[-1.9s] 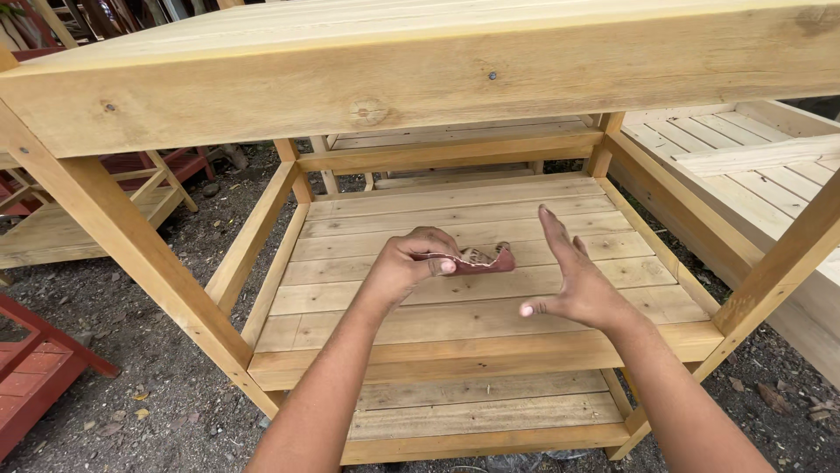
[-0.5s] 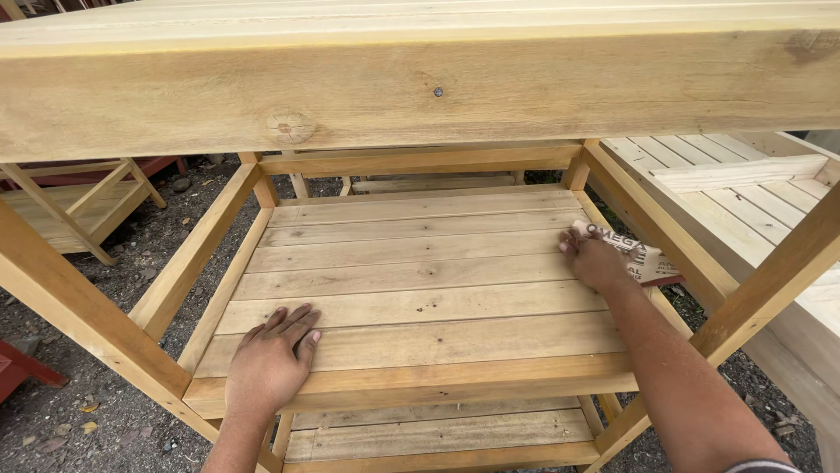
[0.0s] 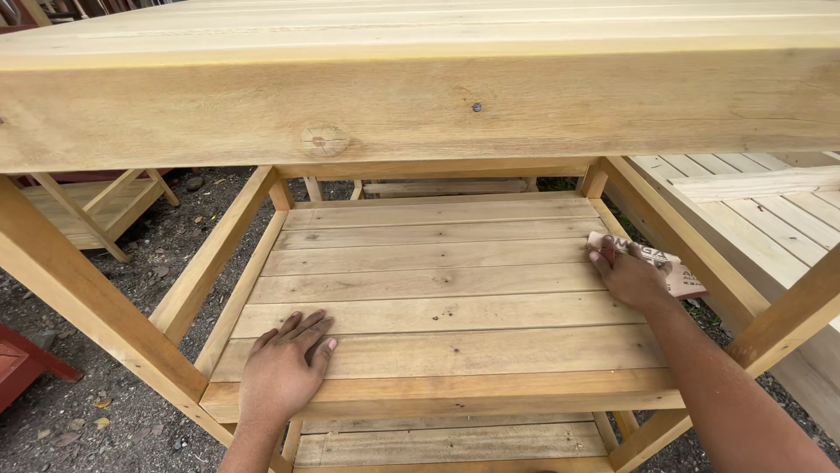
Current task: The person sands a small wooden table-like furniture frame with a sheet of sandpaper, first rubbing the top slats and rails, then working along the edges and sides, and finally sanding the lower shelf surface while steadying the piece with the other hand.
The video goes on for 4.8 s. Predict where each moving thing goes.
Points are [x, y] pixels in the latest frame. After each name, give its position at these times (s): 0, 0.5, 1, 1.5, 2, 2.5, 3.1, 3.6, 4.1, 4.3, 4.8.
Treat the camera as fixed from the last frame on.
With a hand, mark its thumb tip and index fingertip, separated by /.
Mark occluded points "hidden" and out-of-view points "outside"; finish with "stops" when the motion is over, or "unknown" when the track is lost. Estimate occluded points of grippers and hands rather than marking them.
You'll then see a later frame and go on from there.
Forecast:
printed sandpaper sheet: [647, 264] [417, 253] [377, 260] [445, 257] [404, 260] [344, 255] [349, 260] [341, 247] [583, 259] [576, 262] [422, 253]
left hand: [331, 341]/[327, 321] [331, 344]/[326, 326] [319, 338]/[315, 333] [319, 335]/[315, 340] [312, 338]/[308, 343] [309, 345]/[305, 345] [309, 344]/[304, 341] [309, 342]/[305, 337] [299, 333]/[294, 335] stops
right hand: [588, 250]/[600, 235] [381, 285]/[389, 275] [335, 293]/[331, 273] [404, 289]/[400, 274] [374, 302]/[360, 289] [304, 297]/[293, 285] [312, 303]/[301, 294] [288, 281]/[285, 267] [543, 285]/[534, 268] [526, 292]/[517, 277] [393, 295]/[388, 284]

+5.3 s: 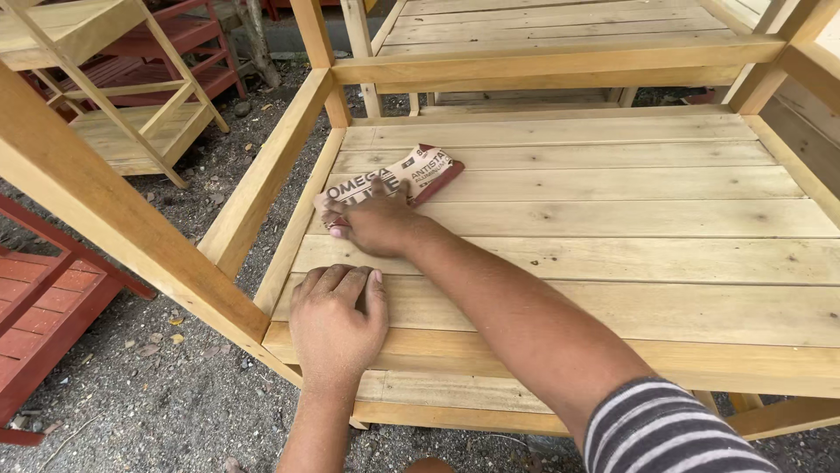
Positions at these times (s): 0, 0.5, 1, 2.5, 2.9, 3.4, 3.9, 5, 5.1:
printed sandpaper sheet: [390, 184] [824, 203] [776, 192] [623, 191] [497, 194] [515, 192] [452, 199] [494, 188] [596, 189]
left hand: [375, 273]/[368, 278] [361, 271]/[353, 275] [372, 270]/[364, 275] [367, 274]/[363, 281] [379, 279]/[374, 288] [380, 279]/[375, 286] [378, 278]/[373, 281] [364, 276]/[347, 258] [362, 274]/[347, 259]
right hand: [340, 234]/[331, 210] [742, 203]/[757, 214] [684, 201]/[694, 212] [560, 221]/[553, 203] [452, 244]/[437, 229] [478, 248]/[456, 234] [417, 259]/[399, 248] [471, 246]/[453, 237] [566, 245]/[543, 233]

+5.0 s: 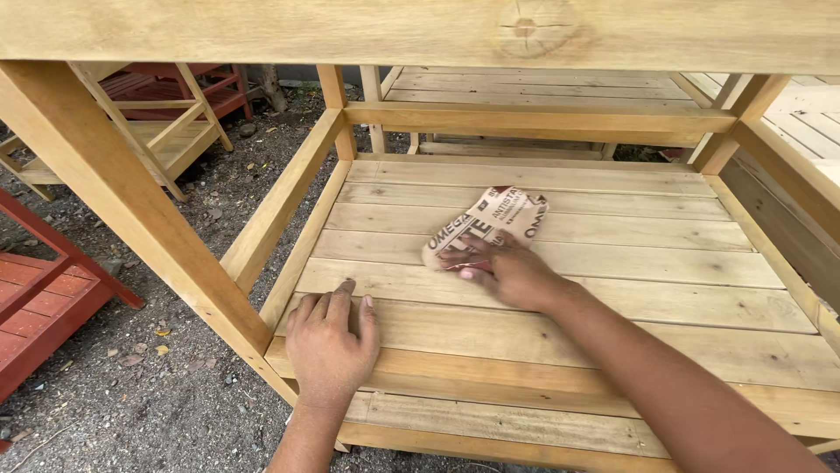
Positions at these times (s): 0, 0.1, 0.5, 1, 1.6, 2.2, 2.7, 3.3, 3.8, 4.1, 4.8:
printed sandpaper sheet: [487, 227] [577, 235] [510, 234] [588, 233] [479, 252] [466, 246] [428, 242] [519, 255] [528, 266] [373, 241] [378, 243]
left hand: [365, 300]/[351, 283] [363, 298]/[350, 283] [379, 301]/[368, 287] [373, 300]/[359, 289] [367, 299]/[359, 286] [363, 303]/[353, 283] [350, 308]/[327, 277] [359, 311]/[330, 284] [357, 313]/[315, 290] stops
right hand: [463, 278]/[447, 269] [549, 283]/[529, 270] [462, 281]/[448, 261] [554, 276]/[537, 259] [460, 307]/[442, 293] [454, 308]/[435, 295] [401, 301]/[383, 286] [490, 315]/[468, 301] [505, 332]/[480, 318] [353, 308]/[332, 291] [349, 304]/[333, 292]

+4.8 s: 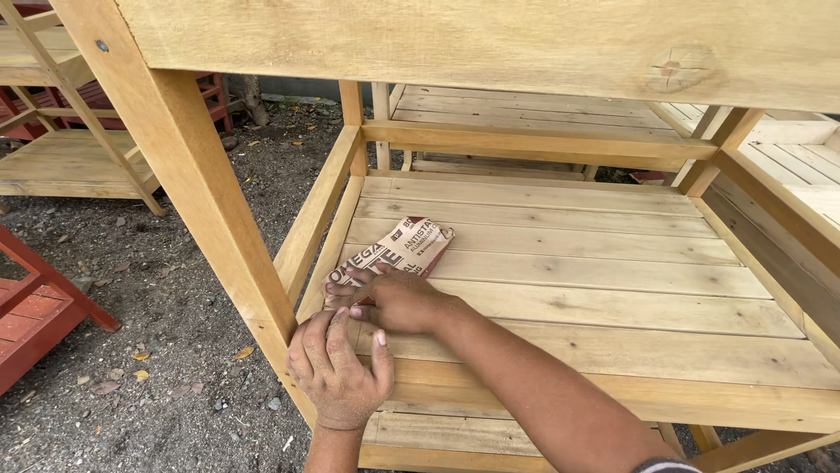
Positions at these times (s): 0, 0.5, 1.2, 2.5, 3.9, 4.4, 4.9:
printed sandpaper sheet: [390, 260] [606, 295] [475, 303] [400, 296] [406, 315] [525, 326] [550, 332]
left hand: [377, 329]/[340, 310] [374, 330]/[338, 310] [365, 339]/[333, 319] [364, 341]/[329, 320] [306, 285]/[278, 283] stops
right hand: [362, 322]/[343, 310] [572, 353]/[543, 338] [455, 374]/[427, 361] [394, 371]/[366, 357] [392, 398]/[351, 371] [495, 389]/[451, 354] [532, 394]/[480, 362]

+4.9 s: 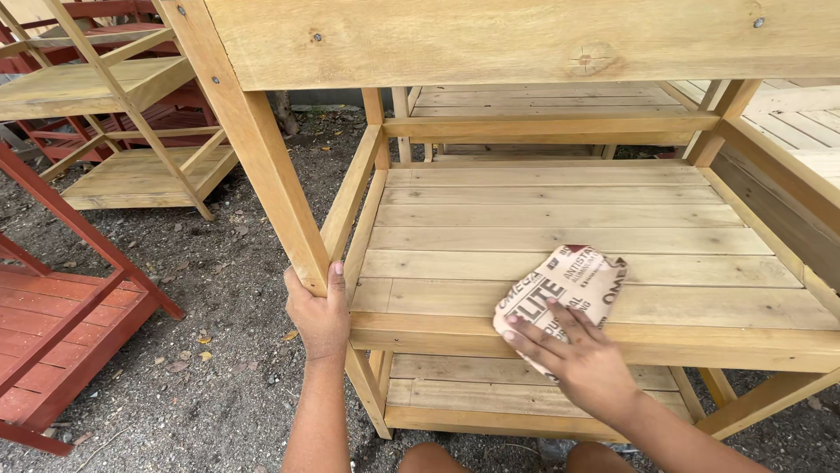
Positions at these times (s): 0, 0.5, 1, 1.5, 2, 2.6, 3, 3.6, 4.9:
printed sandpaper sheet: [560, 302] [409, 293] [711, 302] [404, 296] [718, 306] [533, 295] [429, 267] [436, 262] [513, 259]
left hand: [338, 263]/[314, 263] [332, 261]/[307, 264] [327, 260]/[303, 269] [319, 264]/[294, 271] [297, 279]/[296, 283] [330, 264]/[305, 271] [338, 265]/[311, 268] [338, 263]/[311, 266] [414, 302]/[406, 301]
right hand: [547, 360]/[496, 331] [388, 357]/[356, 331] [647, 365]/[622, 337] [389, 362]/[362, 337] [648, 359]/[633, 324] [517, 368]/[486, 345] [404, 328]/[387, 315] [406, 316]/[392, 304] [474, 315]/[456, 300]

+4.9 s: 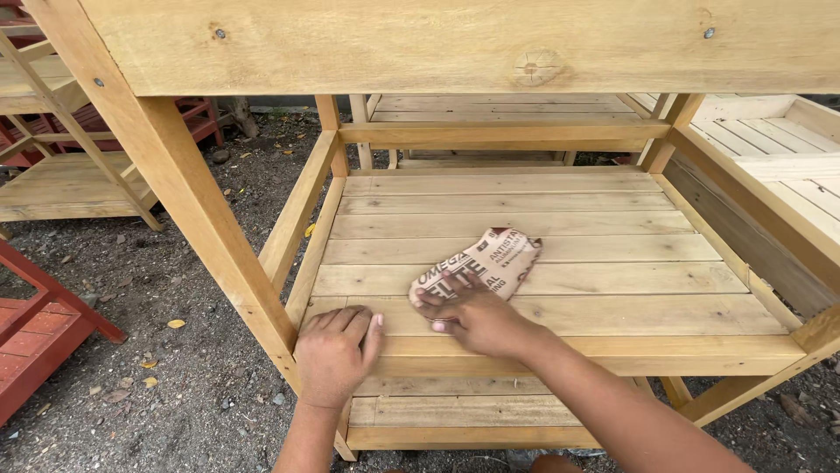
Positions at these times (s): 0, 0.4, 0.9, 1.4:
printed sandpaper sheet: [476, 269] [582, 266] [373, 249] [556, 231]
left hand: [375, 317]/[367, 316] [358, 307]/[350, 318] [356, 306]/[348, 309] [363, 307]/[354, 311]
right hand: [439, 328]/[420, 312] [542, 317]/[522, 306] [347, 303]/[329, 292] [503, 263]/[494, 251]

